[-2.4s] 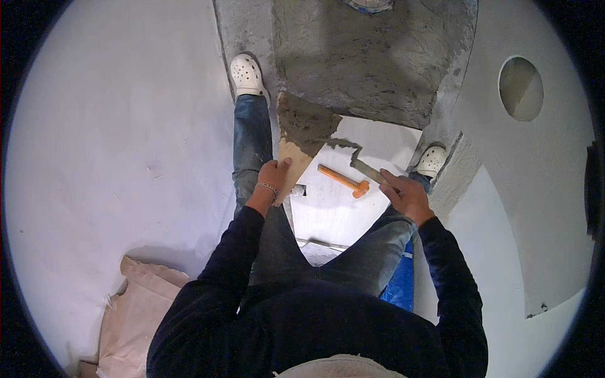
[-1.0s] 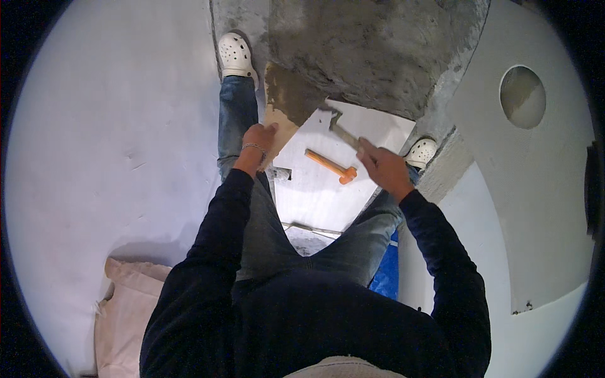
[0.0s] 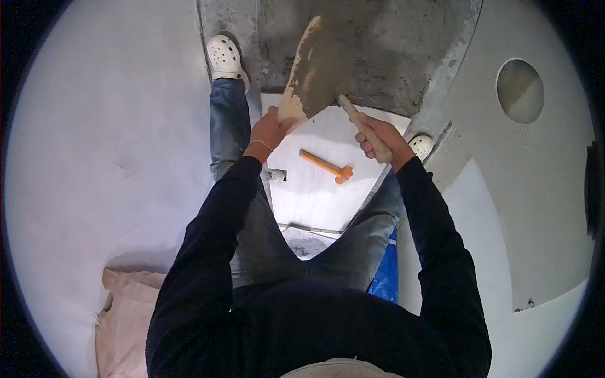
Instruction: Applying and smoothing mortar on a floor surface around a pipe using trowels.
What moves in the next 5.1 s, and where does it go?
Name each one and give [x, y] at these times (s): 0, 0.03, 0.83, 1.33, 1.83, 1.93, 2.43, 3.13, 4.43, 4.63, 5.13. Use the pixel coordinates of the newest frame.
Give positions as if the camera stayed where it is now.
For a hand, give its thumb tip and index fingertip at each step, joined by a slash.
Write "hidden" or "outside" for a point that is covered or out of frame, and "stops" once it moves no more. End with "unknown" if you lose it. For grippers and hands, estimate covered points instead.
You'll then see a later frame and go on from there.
tapered wooden mortar board: [312, 77] [315, 79] [308, 77] [281, 97] [303, 130] [295, 131] [295, 120] [310, 30] outside outside outside
wooden-handled trowel: [342, 98] [344, 101] [345, 105] [352, 122] [318, 128] [328, 105] [333, 121] [430, 61] outside outside [389, 34]
left hand: [295, 122]/[278, 118] [296, 121]/[279, 117] [299, 131]/[282, 134] [284, 119]/[280, 128] [286, 159]/[297, 168] [279, 159]/[287, 170] [277, 139]/[282, 164] [294, 56]/[305, 79] [288, 18]/[308, 32] [292, 17]/[313, 30] [301, 19]/[319, 26]
right hand: [363, 116]/[356, 127] [363, 116]/[356, 127] [371, 139]/[372, 127] [367, 165]/[370, 153] [336, 154]/[336, 144] [343, 135]/[344, 133] [352, 149]/[354, 138] [419, 94]/[424, 92] outside [416, 9]/[422, 9] [372, 57]/[379, 57]

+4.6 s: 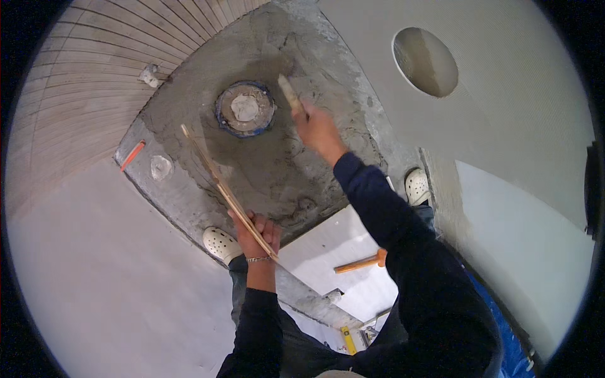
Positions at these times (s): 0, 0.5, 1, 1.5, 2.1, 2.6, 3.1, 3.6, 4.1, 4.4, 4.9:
tapered wooden mortar board: [217, 180] [219, 178] [217, 175] [201, 182] [202, 179] [190, 185] [188, 188] [191, 174] [204, 177] [207, 176] [206, 185]
wooden-handled trowel: [282, 78] [303, 148] [314, 79] [314, 87] [289, 53] [278, 43] [249, 47] [328, 38] [301, 35] [340, 118] [327, 124]
left hand: [231, 213]/[250, 213] [238, 210]/[252, 207] [234, 208]/[253, 206] [219, 212]/[237, 211] [224, 213]/[238, 208] [218, 216]/[228, 211] [208, 218]/[224, 214] [214, 211]/[225, 205] [225, 214]/[236, 208] [219, 209]/[239, 207] [228, 216]/[239, 210]
right hand: [296, 111]/[301, 101] [309, 181]/[315, 170] [325, 108]/[329, 104] [315, 105]/[298, 108] [325, 71]/[328, 63] [290, 54]/[292, 63] [268, 52]/[274, 65] [327, 65]/[339, 66] [331, 58]/[328, 47] [377, 129]/[365, 117] [344, 161]/[347, 145]

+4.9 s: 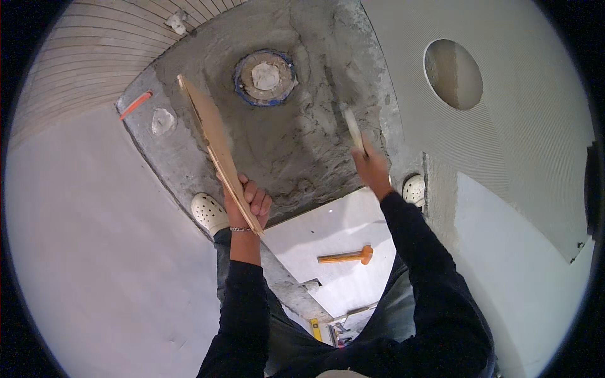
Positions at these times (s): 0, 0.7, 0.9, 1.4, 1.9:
tapered wooden mortar board: [215, 142] [200, 142] [203, 143] [197, 143] [204, 126]
wooden-handled trowel: [346, 110] [345, 104] [328, 58] [365, 83] [293, 36]
left hand: [231, 180]/[245, 175] [218, 181]/[231, 176] [218, 182]/[232, 178] [210, 180]/[226, 179] [215, 174]/[229, 169]
right hand: [356, 149]/[361, 134] [341, 116]/[323, 116] [323, 75]/[303, 80] [372, 102]/[362, 113] [299, 58]/[300, 64]

